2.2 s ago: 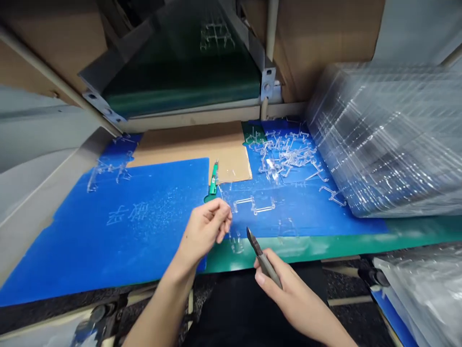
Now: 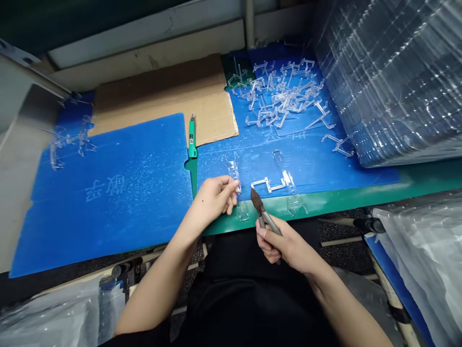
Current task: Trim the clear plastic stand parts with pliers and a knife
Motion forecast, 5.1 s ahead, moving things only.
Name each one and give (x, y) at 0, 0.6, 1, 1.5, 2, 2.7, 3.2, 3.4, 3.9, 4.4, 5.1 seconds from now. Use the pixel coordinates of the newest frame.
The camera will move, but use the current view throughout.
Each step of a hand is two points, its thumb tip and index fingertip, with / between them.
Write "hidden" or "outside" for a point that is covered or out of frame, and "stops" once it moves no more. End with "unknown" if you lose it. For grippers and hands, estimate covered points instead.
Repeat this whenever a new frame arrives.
grey-handled cutting pliers: (263, 214) (279, 248) (283, 242) (266, 232) (267, 231) (314, 132) (290, 151) stops
green utility knife: (192, 137) (192, 137) (192, 137) (192, 137) (192, 137) (192, 137) (192, 137) (194, 153) (201, 210) (241, 230) (262, 208)
clear plastic stand part: (288, 183) (299, 190) (311, 145) (249, 193) (250, 195) (254, 112) (147, 203) (149, 232) (145, 235) (187, 223) (206, 231)
clear zigzag plastic runner: (269, 185) (272, 186) (322, 169) (277, 195) (279, 200) hidden hidden hidden hidden hidden hidden
left hand: (247, 180)/(238, 198) (290, 182)/(301, 179) (302, 116)/(284, 128) (247, 186)/(246, 204) (249, 191)/(247, 208) (260, 92)/(253, 105) (157, 211)/(155, 205) (145, 234)/(158, 220) (162, 240)/(169, 236) (201, 227)/(209, 221) (212, 236)/(224, 232)
right hand: (255, 227)/(263, 235) (273, 266)/(278, 270) (276, 256)/(273, 259) (258, 248)/(260, 248) (260, 249)/(259, 248) (299, 141)/(304, 150) (209, 142)/(230, 136) (169, 133)/(181, 126) (192, 218)/(192, 213) (238, 239)/(230, 225) (256, 214)/(245, 196)

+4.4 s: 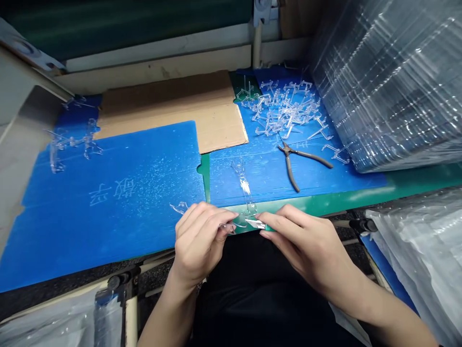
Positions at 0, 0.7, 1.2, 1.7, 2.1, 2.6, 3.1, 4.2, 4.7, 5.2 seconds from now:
green utility knife: (266, 227) (282, 207) (260, 238) (263, 241) (267, 238) (287, 218) (286, 225) (276, 239) (276, 238) (286, 207)
clear plastic stand part: (220, 220) (238, 226) (245, 237) (248, 240) (252, 238) (239, 216) (219, 211) (216, 219) (217, 220) (223, 233)
left hand: (230, 224)/(239, 218) (243, 231)/(254, 227) (236, 235)/(252, 247) (242, 240)/(255, 252) (244, 240)/(257, 250) (234, 217)/(248, 213) (200, 200)/(204, 180) (249, 233)/(241, 224) (249, 234)/(240, 227) (260, 248)/(247, 240)
right hand: (267, 233)/(256, 222) (278, 211)/(266, 196) (272, 243)/(252, 220) (274, 247)/(256, 223) (276, 246)/(260, 220) (275, 217)/(270, 203) (266, 220)/(266, 224) (282, 245)/(273, 244) (284, 243)/(277, 246) (292, 216)/(285, 215)

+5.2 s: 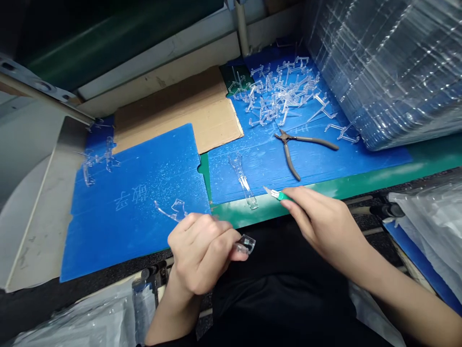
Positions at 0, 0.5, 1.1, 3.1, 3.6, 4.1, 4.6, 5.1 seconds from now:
green utility knife: (283, 198) (281, 212) (286, 229) outside (289, 206) (272, 217) (276, 218) (287, 203)
clear plastic stand part: (243, 181) (243, 181) (243, 181) hidden (227, 205) (228, 215) (230, 218) (239, 222)
clear plastic stand part: (209, 227) (234, 227) (236, 240) hidden hidden hidden hidden hidden
left hand: (246, 241)/(236, 233) (234, 234)/(240, 231) (240, 250)/(243, 238) (268, 174)/(263, 163) (235, 211)/(244, 208) (236, 214)/(236, 213) (238, 218)/(239, 218) (244, 222)/(248, 223)
right hand: (284, 207)/(280, 206) (254, 216)/(253, 219) (246, 243)/(248, 237) outside (286, 210)/(283, 210) (273, 221)/(273, 220) (277, 223)/(275, 222) (283, 206)/(279, 208)

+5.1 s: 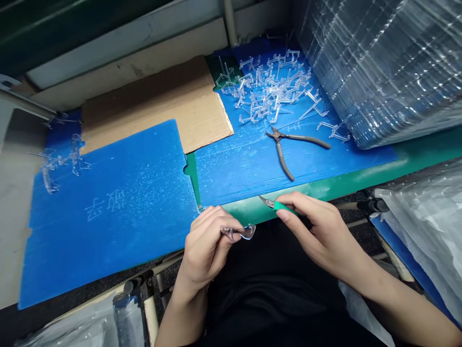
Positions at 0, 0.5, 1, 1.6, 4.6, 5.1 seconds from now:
grey-handled cutting pliers: (288, 144) (288, 144) (288, 144) (288, 144) (288, 144) (308, 158)
green utility knife: (282, 207) (253, 239) (252, 244) (263, 207) (206, 162) (206, 162)
clear plastic stand part: (231, 229) (233, 246) (235, 249) (240, 255) hidden hidden
left hand: (237, 231)/(241, 231) (221, 244)/(244, 252) (222, 248)/(243, 254) (229, 249)/(252, 257) outside unknown
right hand: (277, 211)/(274, 212) (259, 248)/(242, 231) (262, 247)/(241, 232) (267, 217)/(252, 206) (288, 163)/(299, 139) (309, 173)/(304, 169)

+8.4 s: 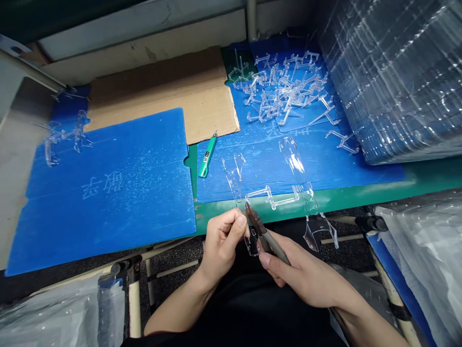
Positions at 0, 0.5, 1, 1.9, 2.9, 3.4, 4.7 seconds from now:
grey-handled cutting pliers: (264, 235) (270, 216) (287, 239) (281, 228) (275, 225) (281, 226) (303, 153)
clear plastic stand part: (239, 200) (244, 184) (240, 168) stops
clear plastic stand part: (305, 190) (287, 181) (307, 199) (258, 184) (256, 189) (259, 192) (148, 206)
clear zigzag plastic runner: (271, 197) (271, 183) (286, 193) (290, 188) (285, 193) (288, 192) hidden
left hand: (243, 216)/(243, 238) (252, 194)/(243, 215) (321, 176)/(323, 167) (265, 185)/(255, 203) (260, 192)/(252, 209) (264, 195)/(257, 213) (111, 191)/(111, 171)
right hand: (254, 252)/(264, 262) (261, 229)/(270, 237) (283, 255)/(288, 258) (272, 243)/(272, 245) (266, 240)/(267, 242) (272, 245)/(278, 252) unknown

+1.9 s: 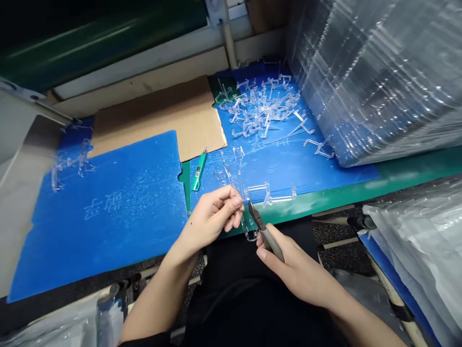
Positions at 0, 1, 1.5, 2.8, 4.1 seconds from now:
grey-handled cutting pliers: (265, 232) (260, 230) (264, 230) (283, 162) (283, 162)
green utility knife: (200, 171) (200, 171) (200, 171) hidden (240, 231)
clear plastic stand part: (242, 193) (242, 198) (245, 200) (143, 221) (193, 230)
left hand: (243, 194)/(238, 211) (241, 200)/(237, 216) (245, 203)/(242, 220) (110, 210)/(110, 192) (196, 237)/(207, 228)

